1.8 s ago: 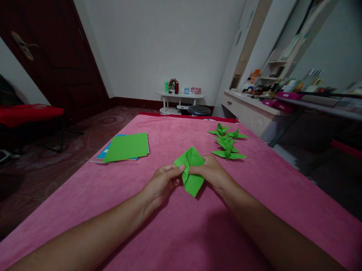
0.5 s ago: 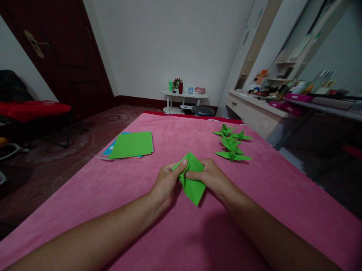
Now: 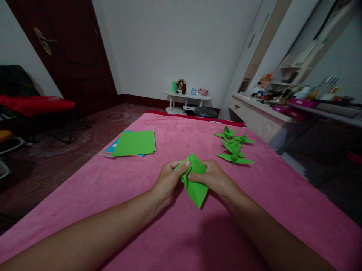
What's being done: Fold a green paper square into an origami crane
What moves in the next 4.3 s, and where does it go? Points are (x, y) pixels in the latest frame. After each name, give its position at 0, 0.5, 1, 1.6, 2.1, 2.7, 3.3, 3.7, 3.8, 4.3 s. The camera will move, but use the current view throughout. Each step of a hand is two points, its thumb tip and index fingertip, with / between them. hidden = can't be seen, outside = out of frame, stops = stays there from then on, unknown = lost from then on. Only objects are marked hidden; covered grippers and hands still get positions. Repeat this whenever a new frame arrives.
partly folded green origami paper: (194, 179) (192, 184) (199, 174) (196, 176) stops
left hand: (193, 162)/(195, 166) (191, 162)/(189, 167) (194, 168)/(194, 172) (196, 170)/(196, 171) (194, 168)/(195, 170) (196, 173)/(198, 172) (196, 171)/(197, 171) stops
right hand: (187, 176)/(189, 176) (186, 181)/(187, 180) (194, 170)/(195, 169) (189, 172)/(194, 174) (191, 166)/(193, 171) (191, 170)/(194, 173) (191, 170)/(195, 173) (190, 171)/(195, 174) (190, 173)/(195, 175) (192, 173)/(193, 174)

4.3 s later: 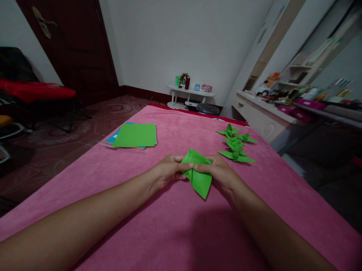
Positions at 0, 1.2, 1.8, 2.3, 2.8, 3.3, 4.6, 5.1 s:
partly folded green origami paper: (197, 172) (195, 157) (197, 159) (197, 158) (197, 159) (197, 157) (195, 159) (193, 154)
left hand: (196, 165)/(197, 164) (190, 157)/(192, 156) (195, 162)/(197, 161) (194, 163)/(196, 160) (196, 167)/(198, 161) (196, 165)/(196, 160) (193, 157)/(193, 158) (187, 159)/(191, 158)
right hand: (194, 167)/(194, 168) (196, 156)/(199, 151) (195, 166)/(196, 161) (194, 166)/(192, 158) (195, 167)/(194, 161) (195, 166)/(195, 161) (193, 165)/(191, 160) (196, 162)/(195, 162)

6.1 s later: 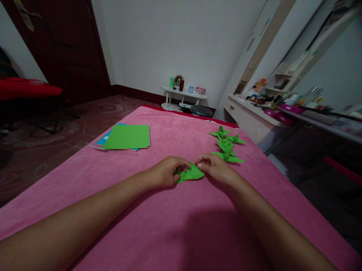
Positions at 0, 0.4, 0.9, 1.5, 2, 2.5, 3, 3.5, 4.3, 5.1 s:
partly folded green origami paper: (189, 172) (189, 173) (188, 174) (190, 174) (189, 174) (190, 174) (190, 173) (190, 174) (192, 174) (190, 158)
left hand: (178, 176)/(191, 171) (178, 177)/(187, 178) (188, 174)/(185, 178) (187, 173)/(185, 177) (185, 172)/(183, 176) (186, 174)/(184, 177) (185, 173)/(183, 177) (185, 174)/(183, 178) (187, 175)/(184, 177) (177, 151)/(174, 146)
right hand: (198, 169)/(194, 166) (198, 179)/(194, 177) (198, 179)/(197, 179) (200, 177)/(199, 178) (199, 174)/(201, 177) (199, 175)/(201, 177) (197, 176)/(196, 175) (199, 176)/(199, 178) (204, 169)/(206, 175) (197, 164)/(203, 168)

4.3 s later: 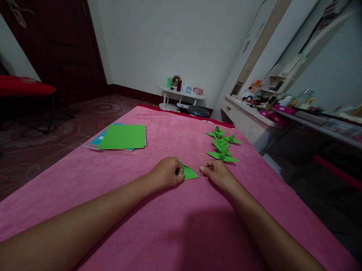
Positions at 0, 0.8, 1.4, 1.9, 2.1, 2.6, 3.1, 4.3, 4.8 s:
partly folded green origami paper: (188, 173) (185, 157) (181, 154) (186, 158) (186, 159) (186, 160) (185, 158) (178, 154) (179, 154)
left hand: (183, 174)/(180, 177) (173, 151)/(169, 146) (183, 161)/(180, 156) (187, 166)/(186, 162) (186, 164)/(186, 162) (187, 167)/(186, 165) (186, 166)/(186, 161) (182, 159)/(181, 159) (185, 164)/(184, 161)
right hand: (200, 169)/(202, 174) (192, 164)/(199, 168) (189, 166)/(198, 159) (186, 168)/(188, 170) (186, 168)/(187, 169) (188, 168)/(188, 174) (188, 166)/(187, 171) (187, 169)/(188, 167) (189, 167)/(189, 168)

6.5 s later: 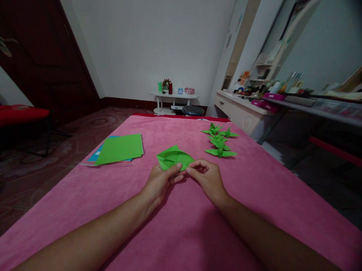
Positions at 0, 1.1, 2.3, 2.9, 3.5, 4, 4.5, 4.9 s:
partly folded green origami paper: (174, 159) (183, 173) (184, 172) (184, 172) (184, 172) (185, 172) (184, 170) (181, 169)
left hand: (183, 165)/(182, 162) (185, 175)/(182, 175) (181, 172)/(180, 176) (181, 172)/(179, 177) (182, 175)/(179, 176) stops
right hand: (188, 168)/(189, 169) (193, 176)/(191, 175) (193, 171)/(195, 172) (192, 169)/(194, 171) (192, 169)/(196, 171) (198, 163)/(198, 166) (189, 175)/(193, 172) (182, 175)/(185, 168)

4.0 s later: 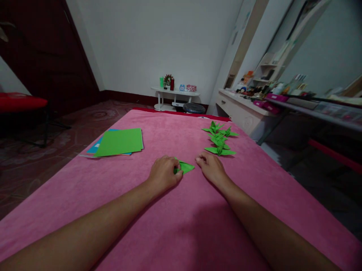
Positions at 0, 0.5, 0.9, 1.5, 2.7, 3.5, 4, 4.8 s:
left hand: (181, 171)/(178, 171) (182, 171)/(178, 171) (183, 171)/(179, 173) (178, 171)/(177, 173) (177, 172)/(174, 178) (175, 173)/(172, 176) (175, 173)/(172, 176) (173, 171)/(170, 174)
right hand: (197, 160)/(196, 162) (187, 171)/(192, 168) (181, 170)/(184, 164) (183, 172)/(178, 157) (181, 175)/(182, 176) (182, 175)/(183, 176) (183, 175)/(186, 175) (185, 173)/(185, 175)

